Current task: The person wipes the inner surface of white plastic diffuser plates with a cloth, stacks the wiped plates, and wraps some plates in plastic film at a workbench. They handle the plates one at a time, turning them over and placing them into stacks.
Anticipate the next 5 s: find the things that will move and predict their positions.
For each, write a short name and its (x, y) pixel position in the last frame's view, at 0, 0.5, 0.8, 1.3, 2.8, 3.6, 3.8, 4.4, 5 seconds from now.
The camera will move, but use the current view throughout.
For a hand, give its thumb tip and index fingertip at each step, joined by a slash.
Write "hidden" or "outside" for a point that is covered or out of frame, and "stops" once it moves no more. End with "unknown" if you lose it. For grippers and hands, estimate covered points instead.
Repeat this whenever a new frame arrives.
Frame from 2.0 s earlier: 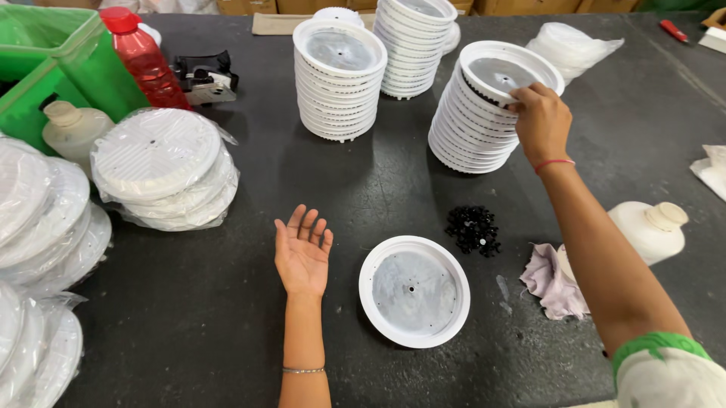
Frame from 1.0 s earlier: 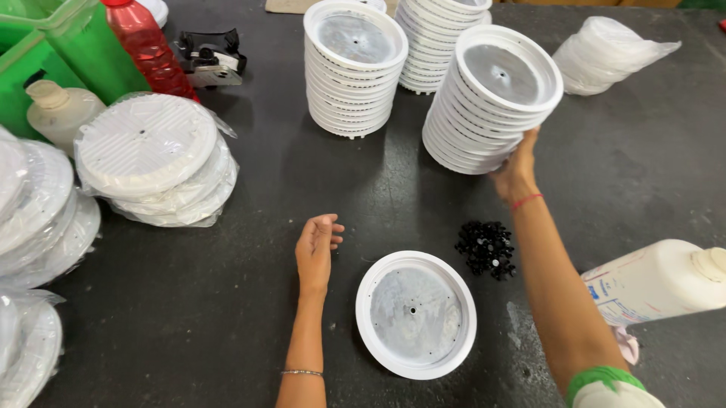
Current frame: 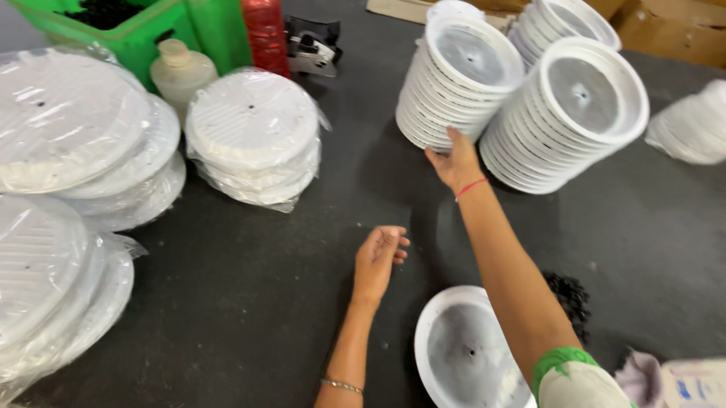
white round diffuser plate: (467, 352) (467, 352) (467, 352) (467, 352) (467, 352) (464, 318) (463, 296) (427, 295) (429, 294)
tall stack of white plates: (556, 125) (556, 125) (556, 125) (549, 119) hidden hidden (491, 145) stops
tall stack of white plates: (454, 84) (445, 46) (465, 41) stops
left hand: (393, 230)/(404, 232) (398, 239)/(407, 242) (392, 233)/(404, 236) (396, 221)/(404, 224) (373, 204)/(389, 210) (377, 205)/(397, 210) (379, 202)/(402, 211) (403, 234)/(411, 245) (407, 233)/(415, 241)
right hand: (447, 117)/(442, 113) (433, 98)/(431, 87) (441, 173)/(432, 172) (613, 135)/(568, 125) (588, 392)/(568, 368) (426, 363)/(425, 339) (475, 333)/(471, 316) (522, 292)/(524, 285) (532, 293)/(532, 294)

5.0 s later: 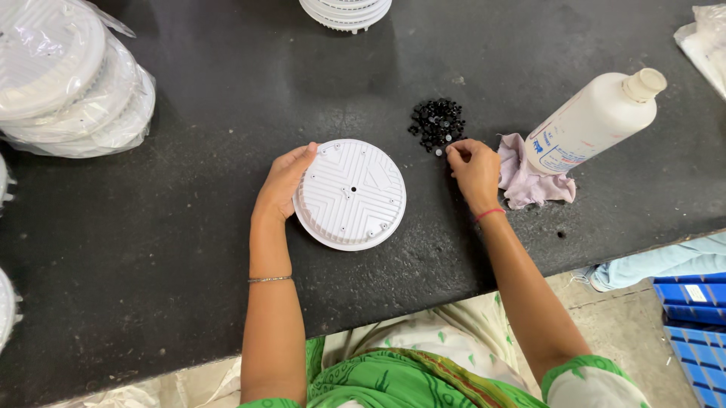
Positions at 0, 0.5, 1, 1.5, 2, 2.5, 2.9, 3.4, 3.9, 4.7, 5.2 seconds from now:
white round diffuser plate: (351, 194) (349, 191) (349, 185) (352, 183) (352, 179) (350, 185) (315, 170) (207, 55) (196, 63) stops
white plates with grey centre, nested pair: outside outside outside outside outside outside outside outside outside outside (169, 24)
small black grommet: hidden (438, 149) (363, 178) (365, 176) (363, 173) (347, 177) (333, 180) hidden hidden hidden hidden
left hand: (313, 145)/(328, 150) (313, 143)/(327, 148) (322, 136)/(335, 144) (325, 133)/(340, 142) (322, 130)/(337, 140) (313, 132)/(338, 143) (293, 131)/(301, 128) (257, 83)/(266, 63) outside outside (211, 67)/(173, 66)
right hand: (451, 150)/(453, 151) (439, 149)/(446, 143) (368, 185)/(362, 173) (370, 183)/(364, 172) (366, 172)/(339, 120) (365, 185)/(332, 133) (370, 115)/(376, 84) (336, 145)/(333, 130) (322, 155)/(318, 149) (310, 154)/(307, 150) (311, 152)/(308, 148)

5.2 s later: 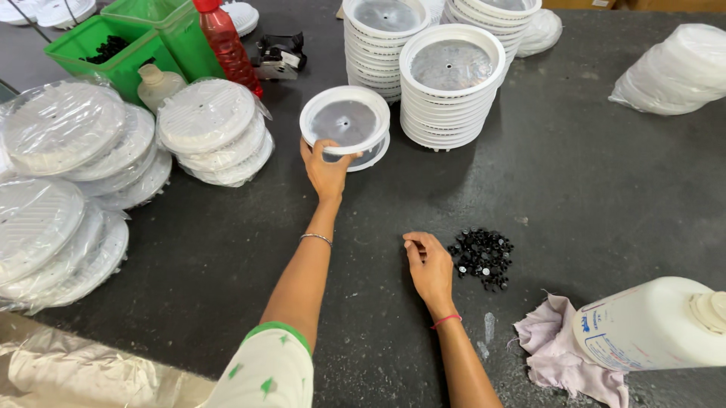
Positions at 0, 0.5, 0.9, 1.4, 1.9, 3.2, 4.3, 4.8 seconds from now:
white plates with grey centre, nested pair: (345, 121) (345, 132) (344, 133) (344, 143) stops
white round diffuser plate: (206, 113) (206, 113) (206, 113) (206, 113) (212, 113) (316, 267) (318, 322) (315, 318)
white round diffuser plate: hidden hidden hidden hidden hidden (346, 261) (357, 314) (354, 311)
clear plastic bag: (209, 118) (209, 118) (209, 118) (209, 118) (214, 118) (323, 270) (327, 322) (330, 318)
left hand: (360, 151)/(335, 144) (368, 167)/(339, 152) (317, 140)/(302, 129) (286, 112)/(266, 123) (194, 106)/(169, 134) (328, 260)/(321, 224) (339, 308)/(340, 300) (289, 298)/(287, 288)
right hand: (409, 242)/(408, 236) (410, 244)/(407, 239) (410, 244)/(408, 238) (413, 240)/(412, 234) (417, 240)/(416, 234) (347, 257)/(351, 213) (363, 309)/(360, 303) (406, 310)/(406, 304)

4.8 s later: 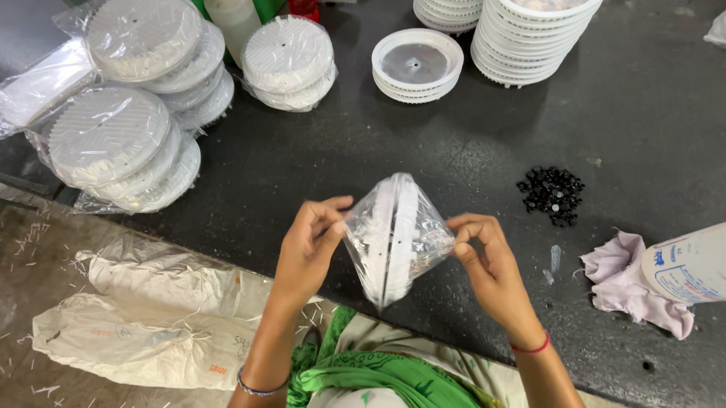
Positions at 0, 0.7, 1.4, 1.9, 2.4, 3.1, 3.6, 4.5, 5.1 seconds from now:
white round diffuser plate: (380, 238) (421, 244) (433, 250) (428, 256) (467, 189) (495, 207) (494, 225) (461, 199) (461, 199)
clear plastic bag: (396, 238) (431, 239) (453, 253) (425, 246) (380, 267) hidden hidden hidden hidden
left hand: (346, 223)/(343, 214) (423, 191)/(415, 199) (397, 195)/(386, 183) (356, 201)/(362, 203) (364, 274)/(352, 246) (291, 260)/(294, 254) (325, 255)/(327, 256) (279, 287)/(276, 295) (319, 290)/(308, 283)
right hand: (458, 243)/(457, 238) (480, 238)/(475, 211) (491, 258)/(486, 252) (492, 253)/(489, 255) (527, 204)/(526, 206) (570, 229)/(567, 231) (565, 258)/(558, 264) (534, 241)/(530, 238) (541, 249)/(535, 243)

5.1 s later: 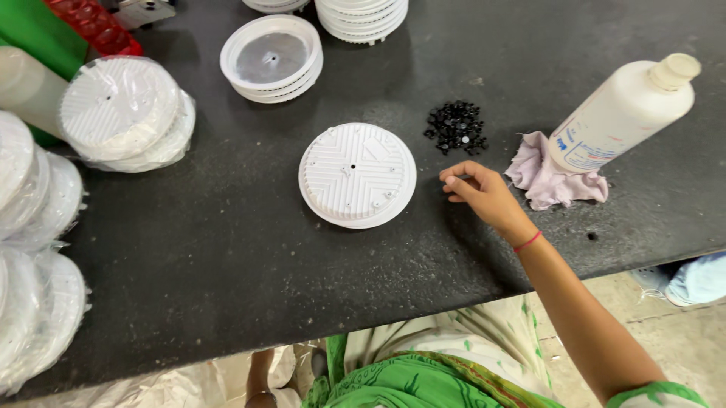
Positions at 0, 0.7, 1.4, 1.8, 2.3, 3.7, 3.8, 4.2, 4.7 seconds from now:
white round diffuser plate: (357, 175) (357, 175) (369, 169) (381, 175) (383, 174) (370, 178) stops
small black grommet: hidden hidden (436, 129) (385, 164) (392, 162) (390, 161) (389, 161) hidden hidden
left hand: (287, 319)/(274, 319) (279, 365)/(285, 369) (318, 149)/(321, 142) (336, 150)/(336, 142) (341, 151)/(343, 144) (326, 147)/(325, 141) (325, 149)/(326, 144) (316, 155)/(316, 150) (308, 153)/(309, 149)
right hand: (450, 181)/(445, 178) (428, 130)/(426, 128) (437, 126)/(439, 118) (395, 167)/(392, 160) (401, 165)/(397, 161) (394, 162)/(366, 117) (395, 166)/(363, 120) (397, 173)/(373, 132) (385, 168)/(339, 127)

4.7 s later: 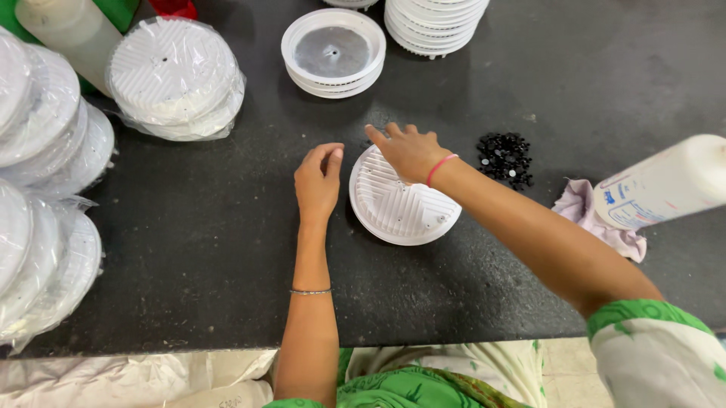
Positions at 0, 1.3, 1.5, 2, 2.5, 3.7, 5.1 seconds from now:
white round diffuser plate: (405, 192) (368, 205) (414, 190) (427, 202) (435, 205) (424, 205) (472, 258)
small black grommet: hidden (360, 192) (402, 193) (408, 191) (403, 197) (404, 198) (432, 249)
left hand: (338, 148)/(338, 144) (302, 174)/(286, 164) (324, 179)/(317, 150) (312, 169)/(362, 149) (309, 175)/(366, 155) (334, 175)/(359, 165) (403, 227)/(396, 203)
right hand: (409, 178)/(371, 128) (426, 174)/(398, 181) (489, 161)/(441, 161) (509, 159)/(445, 141) (501, 164)/(440, 146) (518, 159)/(447, 138) (552, 208)/(558, 202)

